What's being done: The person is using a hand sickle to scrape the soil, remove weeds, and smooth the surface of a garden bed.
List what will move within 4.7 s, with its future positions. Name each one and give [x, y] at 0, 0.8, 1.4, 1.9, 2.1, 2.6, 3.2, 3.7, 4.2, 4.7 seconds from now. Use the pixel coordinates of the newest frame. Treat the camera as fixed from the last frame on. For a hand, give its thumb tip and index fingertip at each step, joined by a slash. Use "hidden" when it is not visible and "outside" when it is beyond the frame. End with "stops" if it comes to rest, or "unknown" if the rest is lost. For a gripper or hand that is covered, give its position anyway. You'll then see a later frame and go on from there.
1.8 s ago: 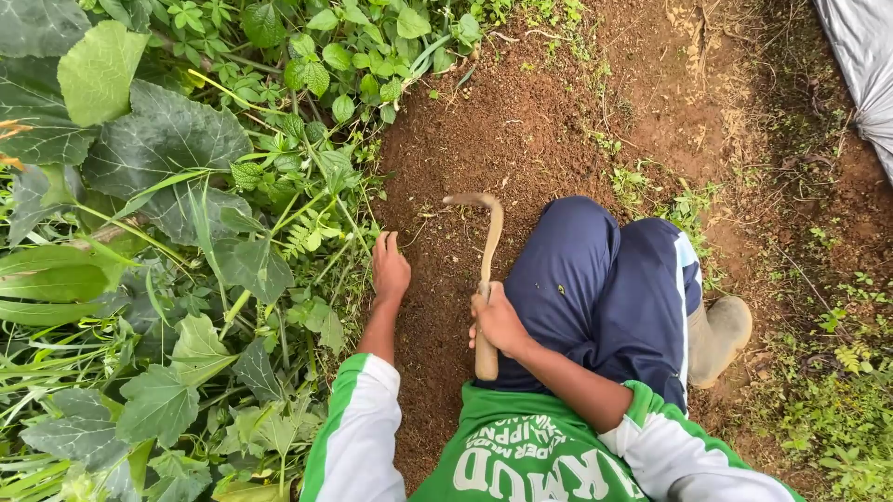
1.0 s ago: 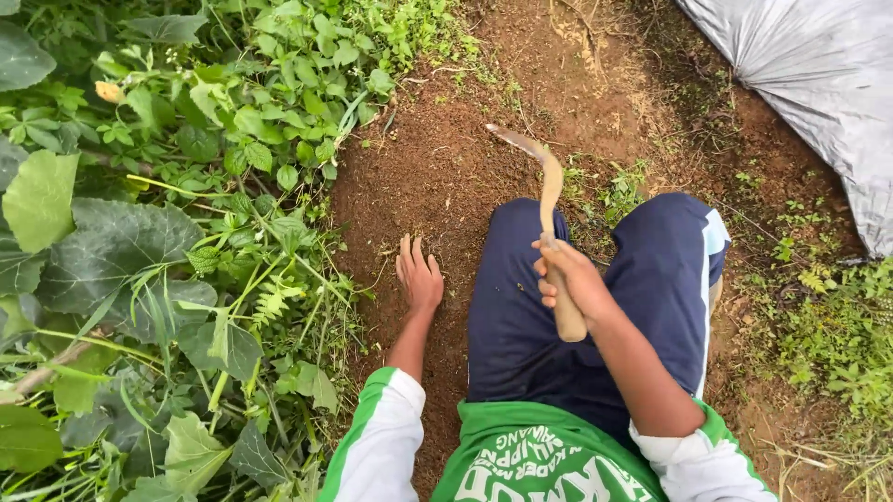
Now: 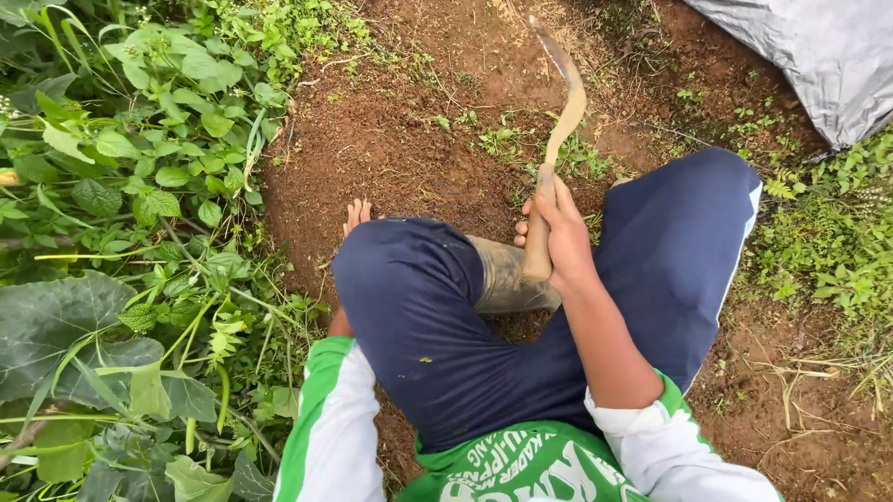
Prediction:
hand sickle with wooden handle: [551, 151] [473, 161] [457, 151] [446, 154] [433, 171] [446, 171] [431, 164] [475, 159] [469, 172] [457, 182]
left hand: [378, 217]/[364, 201] [390, 157]/[385, 129] [388, 169]/[381, 141] [387, 169]/[380, 143] [389, 169]/[381, 143] [380, 166]/[370, 133] [370, 159]/[371, 129] [374, 159]/[374, 134] [379, 158]/[376, 136] [383, 156]/[378, 136]
right hand: [538, 197]/[546, 173] [462, 180]/[472, 177] [447, 170]/[458, 170] [438, 177]/[447, 169] [433, 199]/[443, 189] [450, 189]/[453, 187] [435, 181]/[437, 177] [468, 177]/[475, 175] [456, 189]/[464, 184] [447, 200]/[456, 193]

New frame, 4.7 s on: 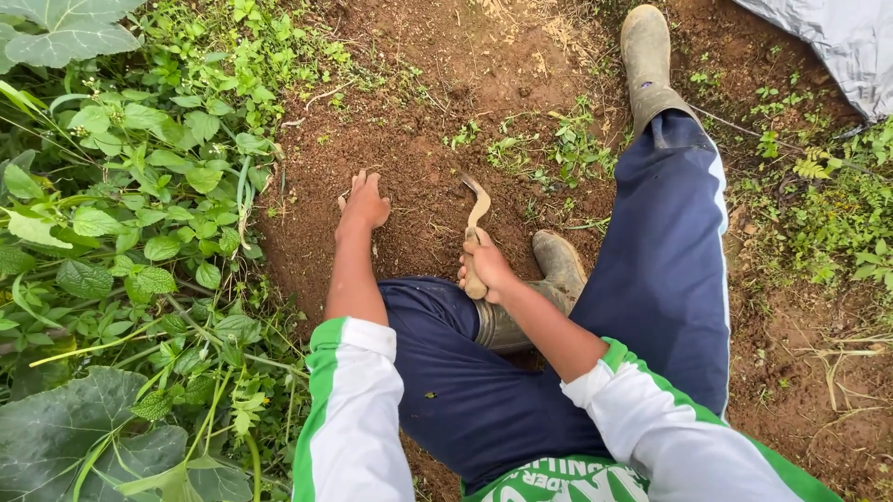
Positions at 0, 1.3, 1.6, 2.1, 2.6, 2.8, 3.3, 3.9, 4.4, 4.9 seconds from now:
hand sickle with wooden handle: [473, 220] [460, 226] [475, 226] [484, 221] [457, 159] [460, 147] [451, 157] [453, 135] [450, 134] [444, 138]
right hand: [466, 244]/[472, 231] [464, 259]/[467, 237] [475, 254]/[481, 236] [481, 250]/[490, 235] [451, 184]/[457, 173] [449, 168]/[453, 160] [443, 180]/[450, 175] [444, 156]/[450, 148] [440, 154]/[446, 147] [437, 158]/[443, 153]

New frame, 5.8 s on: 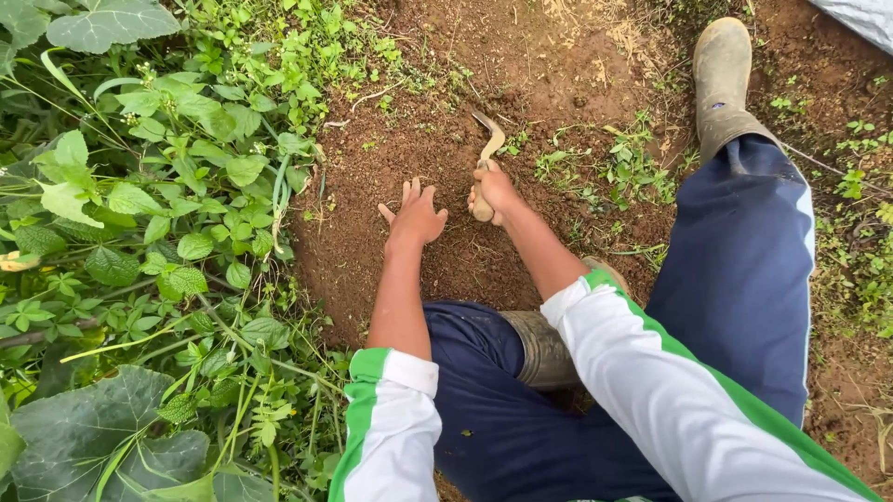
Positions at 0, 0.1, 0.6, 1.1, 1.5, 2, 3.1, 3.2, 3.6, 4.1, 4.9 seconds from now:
hand sickle with wooden handle: [487, 153] [485, 153] [484, 150] [470, 160] [471, 174] [485, 195] [472, 187] [468, 185] [457, 204] [479, 201] [485, 238]
left hand: [446, 210]/[433, 187] [446, 210]/[432, 187] [445, 209]/[432, 185] [446, 210]/[433, 188] [444, 213]/[431, 189] [439, 209]/[424, 185] [417, 209]/[393, 183] stops
right hand: [478, 169]/[483, 160] [477, 177]/[482, 166] [475, 171]/[481, 161] [465, 187]/[471, 170] [466, 203]/[473, 184] [479, 225]/[487, 206] [464, 223]/[472, 201] [461, 221]/[467, 207] [456, 241]/[462, 216] [475, 238]/[481, 216] [497, 277]/[496, 249]

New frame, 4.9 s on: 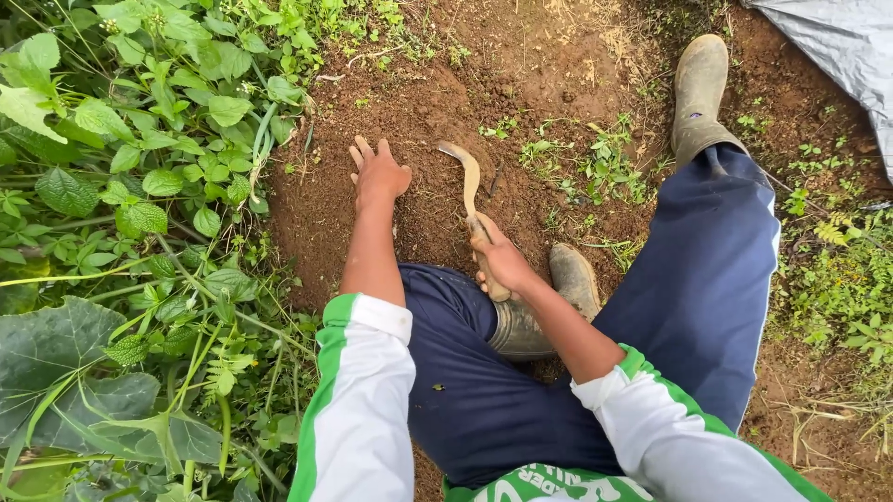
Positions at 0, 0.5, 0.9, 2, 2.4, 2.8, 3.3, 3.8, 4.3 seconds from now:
hand sickle with wooden handle: [469, 204] [447, 132] [416, 133] [434, 143] [443, 149] [431, 167] [424, 146] [415, 139] [410, 140]
left hand: [405, 171]/[382, 144] [403, 170]/[378, 141] [400, 166]/[369, 136] [395, 168]/[361, 142] [396, 169]/[361, 143] [397, 170]/[361, 143] [395, 170]/[360, 143] [397, 171]/[349, 153] [395, 173]/[334, 171]
right hand: [476, 240]/[477, 217] [440, 162]/[447, 146] [417, 167]/[425, 148] [433, 180]/[440, 158] [438, 184]/[449, 163] [430, 203]/[438, 181] [427, 185]/[436, 160] [422, 181]/[428, 154] [421, 180]/[424, 152]

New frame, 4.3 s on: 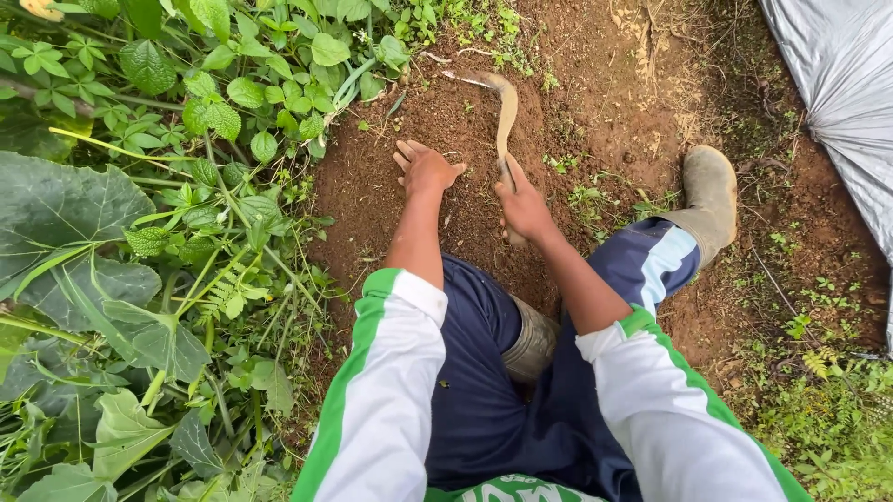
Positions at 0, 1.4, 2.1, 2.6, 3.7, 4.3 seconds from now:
hand sickle with wooden handle: [501, 142] [468, 208] [504, 205] [516, 143] [560, 164] [546, 177]
left hand: [469, 167]/[410, 143] [455, 190]/[410, 149] [465, 190]/[407, 145] [466, 191]/[406, 147] [456, 185]/[402, 144] [470, 187]/[429, 132]
right hand: [499, 183]/[507, 158] [483, 248]/[479, 234] [509, 236]/[502, 229] [520, 162]/[510, 160] [564, 181]/[551, 185] [549, 198]/[540, 201]

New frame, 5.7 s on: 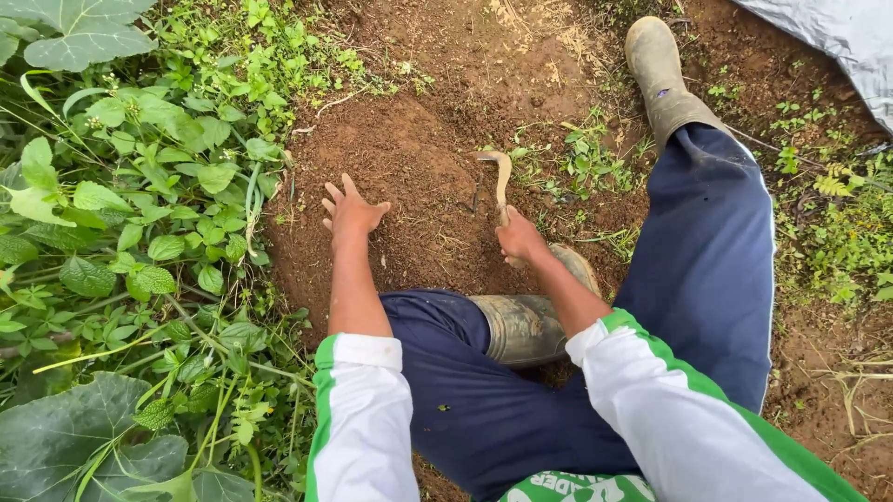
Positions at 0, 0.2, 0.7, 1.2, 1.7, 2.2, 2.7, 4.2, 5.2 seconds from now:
hand sickle with wooden handle: [501, 194] [503, 192] [490, 180] [483, 191] [487, 174] [500, 184] [495, 187] [533, 104] outside
left hand: [391, 205]/[343, 176] [390, 206]/[345, 176] [390, 206]/[345, 176] [392, 203]/[346, 173] [391, 204]/[347, 174] [393, 202]/[351, 172] [393, 203]/[349, 173] [377, 256]/[355, 239] [378, 268]/[341, 266]
right hand: [497, 227]/[510, 210] [502, 218]/[504, 209] [482, 206]/[496, 195] [484, 218]/[493, 206] [479, 201]/[490, 188] [490, 212]/[502, 196] [488, 215]/[499, 199] [535, 149]/[543, 148] outside

